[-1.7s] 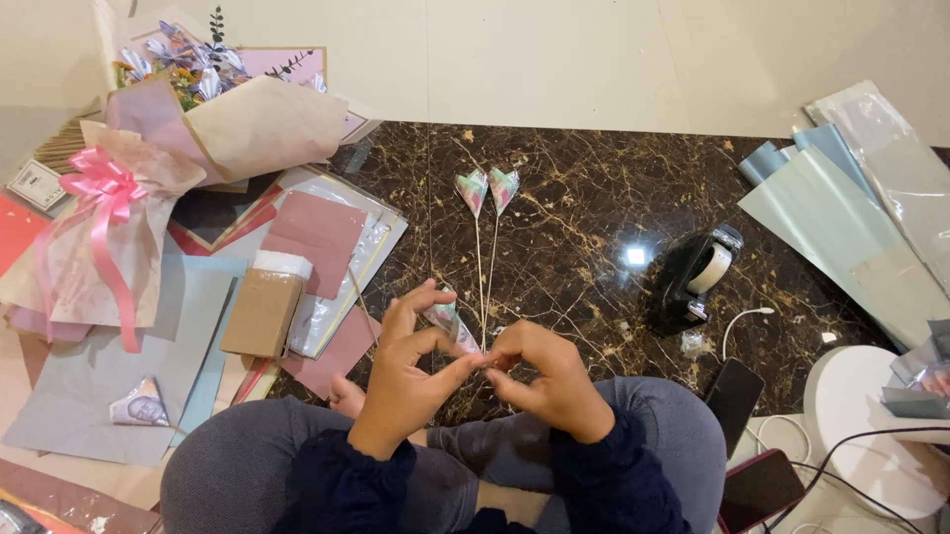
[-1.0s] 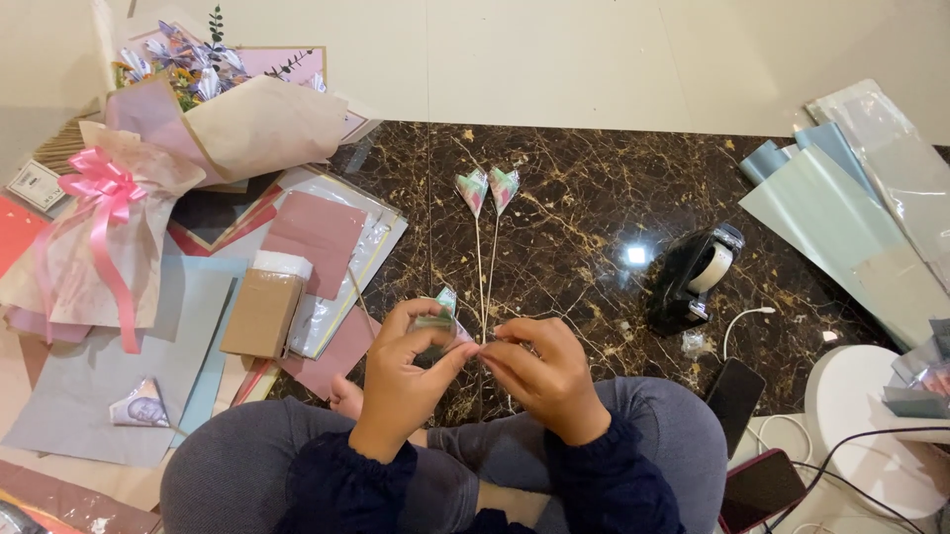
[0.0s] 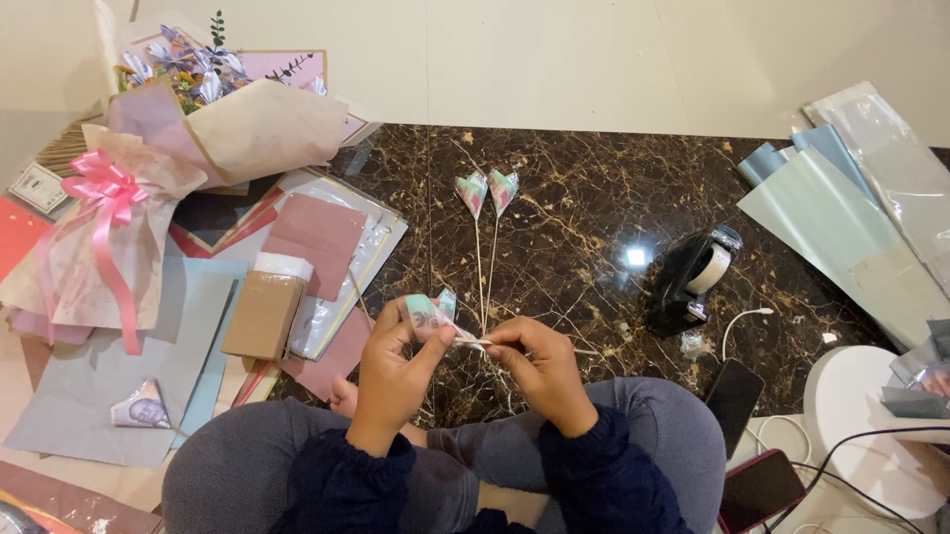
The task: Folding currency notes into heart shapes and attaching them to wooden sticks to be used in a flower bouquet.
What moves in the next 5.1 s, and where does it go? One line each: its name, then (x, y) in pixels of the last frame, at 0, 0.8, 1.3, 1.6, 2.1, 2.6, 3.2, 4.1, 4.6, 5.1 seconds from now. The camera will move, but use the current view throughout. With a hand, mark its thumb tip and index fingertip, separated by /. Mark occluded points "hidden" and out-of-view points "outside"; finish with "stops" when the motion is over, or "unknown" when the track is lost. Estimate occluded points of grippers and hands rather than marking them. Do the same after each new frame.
folded banknote heart: (432, 322) (433, 317) (446, 354) (458, 360) (461, 357) (463, 340) (451, 334) (426, 319) (463, 330) (469, 323)
thin wooden stick: (520, 347) (483, 342) (470, 301) (474, 294) (488, 292) (484, 323) (507, 346) (542, 357) (561, 327) (561, 345)
left hand: (453, 333)/(451, 344) (450, 327)/(434, 363) (473, 353)/(457, 355) (487, 352)/(467, 350) (491, 356)/(477, 354) (481, 351)/(477, 339) (459, 358)/(463, 314) (433, 360)/(428, 283) (475, 370)/(474, 350) (462, 361)/(468, 321)
right hand: (488, 349)/(484, 344) (472, 349)/(474, 344) (486, 360)/(487, 336) (489, 359)/(493, 336) (491, 359)/(493, 348) (511, 350)/(513, 340) (508, 352)/(510, 345) (543, 308)/(494, 324) (513, 348)/(513, 351) (518, 337)/(516, 337)

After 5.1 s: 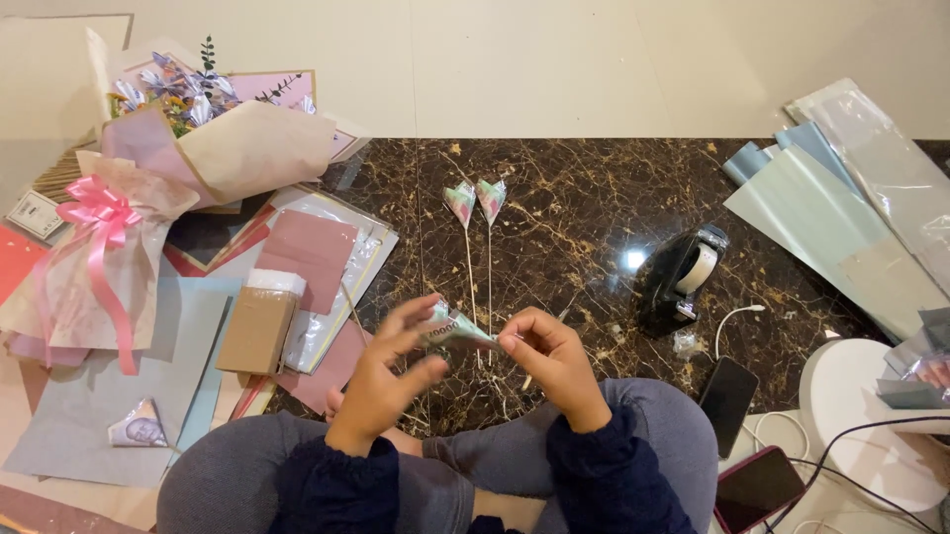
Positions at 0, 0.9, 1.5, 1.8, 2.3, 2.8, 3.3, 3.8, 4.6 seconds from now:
folded banknote heart: (456, 329) (463, 345) (445, 335) (442, 333) (447, 348) (440, 351) (461, 329) (458, 339) (422, 325)
thin wooden stick: (546, 349) (604, 318) (589, 315) (549, 339) (534, 360) (561, 337) (494, 352) (547, 353) (529, 343)
left hand: (448, 367)/(454, 328) (430, 332)/(423, 363) (458, 363)/(447, 352) (456, 353)/(442, 358) (469, 372)/(445, 332) (446, 382)/(429, 346) (456, 348)/(458, 331) (467, 358)/(466, 355) (420, 334)/(424, 337)
right hand: (504, 342)/(502, 343) (490, 351)/(496, 353) (474, 356)/(479, 363) (467, 362)/(474, 360) (512, 324)/(513, 327) (463, 367)/(470, 325) (500, 316)/(485, 322) (483, 316)/(482, 343) (491, 340)/(481, 334)

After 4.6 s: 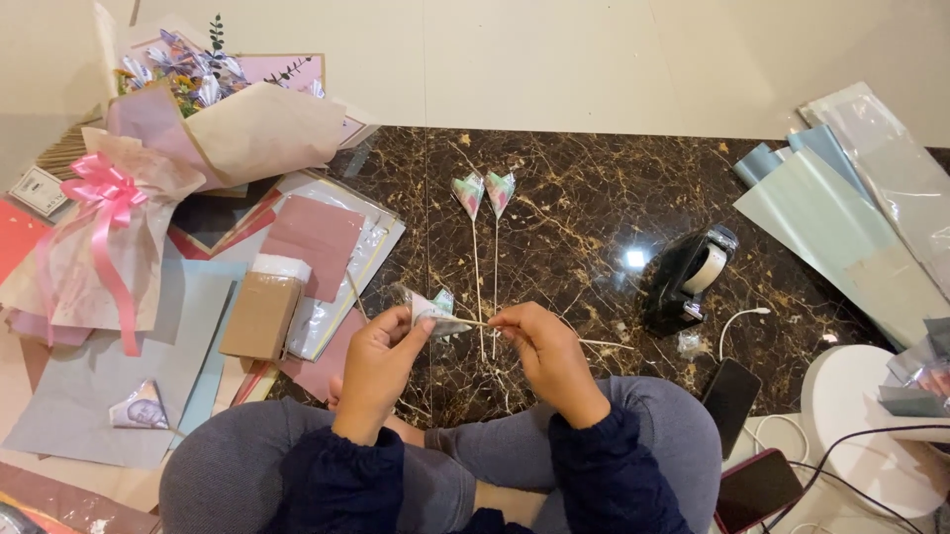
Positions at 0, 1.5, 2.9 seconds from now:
left hand: (430, 322)/(434, 325) (437, 328)/(442, 331) (446, 340)/(440, 330)
right hand: (502, 330)/(492, 324) (480, 344)/(475, 337) (481, 340)/(472, 337)

